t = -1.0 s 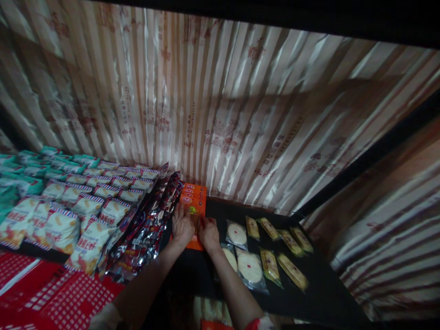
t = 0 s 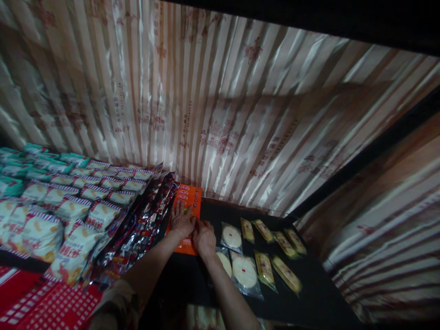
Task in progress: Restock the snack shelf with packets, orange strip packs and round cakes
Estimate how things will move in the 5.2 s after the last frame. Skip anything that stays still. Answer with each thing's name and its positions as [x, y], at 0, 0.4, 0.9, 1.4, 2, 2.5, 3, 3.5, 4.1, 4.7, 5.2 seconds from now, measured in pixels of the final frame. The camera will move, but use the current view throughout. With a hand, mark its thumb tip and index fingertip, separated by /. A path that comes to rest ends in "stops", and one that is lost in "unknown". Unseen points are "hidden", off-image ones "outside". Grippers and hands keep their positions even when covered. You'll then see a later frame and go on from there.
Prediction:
orange snack strip pack: outside outside outside outside outside outside outside outside [211, 326] [207, 312] [193, 316]
left hand: [194, 218]/[191, 207] [194, 218]/[192, 208] [188, 234]/[192, 220] [190, 278]/[199, 266] outside outside outside outside outside/[186, 325] outside/[191, 329] outside
right hand: [197, 226]/[195, 221] [197, 226]/[195, 221] [195, 245]/[191, 234] [198, 297]/[187, 279] outside outside unknown

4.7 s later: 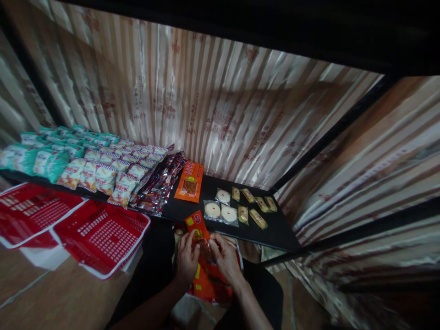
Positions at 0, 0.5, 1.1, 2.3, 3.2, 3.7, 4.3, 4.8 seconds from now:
orange snack strip pack: [204, 246] [192, 246] [187, 236] [188, 224] [190, 205] [190, 197] [191, 191] [192, 189]
left hand: [195, 245]/[195, 231] [187, 241]/[191, 238] [185, 237]/[186, 236] [184, 214]/[185, 217] [183, 203]/[182, 195] [184, 196]/[181, 191] [184, 189]/[183, 187] [185, 187]/[184, 185]
right hand: [211, 240]/[209, 247] [194, 245]/[192, 251] [185, 246]/[179, 241] [201, 224]/[204, 216] [201, 205]/[200, 200] [200, 198]/[199, 194] [200, 192]/[199, 189] [200, 190]/[199, 187]

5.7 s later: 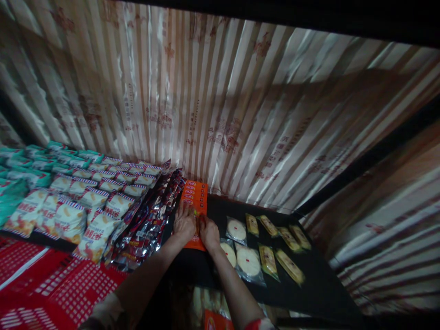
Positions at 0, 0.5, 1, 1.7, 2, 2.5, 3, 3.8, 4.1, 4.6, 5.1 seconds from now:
orange snack strip pack: [218, 322] [218, 322] [218, 322] [218, 322] [218, 322] [218, 322] [218, 322] [218, 322] [218, 322] [218, 322] outside
left hand: [194, 217]/[194, 208] [198, 218]/[195, 209] [197, 219]/[195, 209] [198, 220]/[195, 209] [198, 220]/[195, 209] [197, 220]/[194, 209] [198, 236]/[202, 224] [209, 320]/[216, 297] outside/[215, 328] outside unknown
right hand: [203, 221]/[201, 218] [202, 221]/[201, 217] [201, 221]/[201, 215] [202, 223]/[201, 216] [201, 224]/[201, 216] [202, 223]/[201, 216] [205, 239]/[201, 227] [218, 323]/[208, 298] outside/[217, 322] outside/[229, 324] outside

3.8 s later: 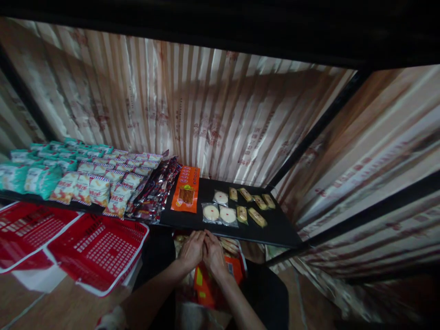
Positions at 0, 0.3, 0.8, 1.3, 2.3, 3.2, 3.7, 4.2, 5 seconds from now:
orange snack strip pack: [219, 275] [219, 275] [219, 275] [215, 273] [206, 267] [208, 249] [198, 244] [196, 246] [191, 238]
left hand: [200, 244]/[205, 234] [205, 272]/[205, 255] [204, 273]/[207, 261] unknown
right hand: [206, 244]/[200, 235] [212, 266]/[207, 252] [219, 270]/[215, 254] [219, 256]/[217, 259] [208, 251]/[207, 251] [206, 240]/[202, 238] [194, 238]/[191, 234] [193, 235]/[187, 232] [202, 229]/[203, 219]

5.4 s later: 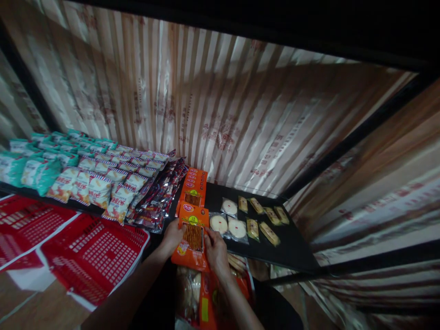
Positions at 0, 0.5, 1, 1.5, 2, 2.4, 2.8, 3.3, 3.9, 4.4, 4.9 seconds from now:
orange snack strip pack: [192, 237] [193, 222] [193, 214] [193, 210] [193, 208] [192, 209] stops
left hand: [187, 225]/[188, 223] [184, 216]/[181, 207] [185, 210]/[184, 205] [186, 206]/[184, 202] [186, 207]/[184, 201] [196, 202]/[198, 196] [201, 200]/[202, 192] [201, 201]/[201, 193] stops
right hand: [207, 234]/[203, 228] [205, 220]/[201, 215] [204, 213]/[201, 209] [203, 208]/[200, 206] [203, 206]/[200, 203] [203, 206]/[200, 204] [204, 208]/[200, 205] [203, 210]/[200, 204] [202, 211]/[201, 205] stops

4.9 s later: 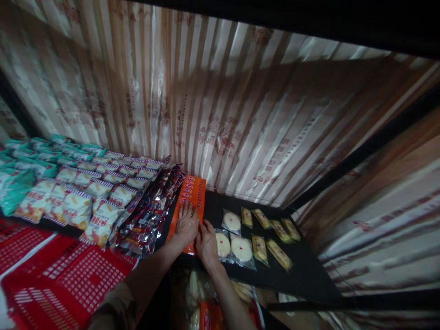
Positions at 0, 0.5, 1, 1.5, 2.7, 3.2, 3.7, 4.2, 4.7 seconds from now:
orange snack strip pack: [214, 316] [214, 316] [214, 316] [214, 316] outside outside [205, 326] [205, 325] [216, 316]
left hand: [197, 219]/[197, 208] [197, 237]/[201, 228] [207, 286]/[215, 280] outside/[207, 322] [196, 327]/outside [192, 300]/[194, 312] [191, 281]/[193, 289] [189, 278]/[188, 261] [205, 309]/[208, 284]
right hand: [200, 232]/[199, 222] [202, 255]/[198, 240] [209, 304]/[201, 286] outside/[213, 303] [219, 318]/[218, 306] [219, 312]/[221, 312] outside outside outside/[211, 312]

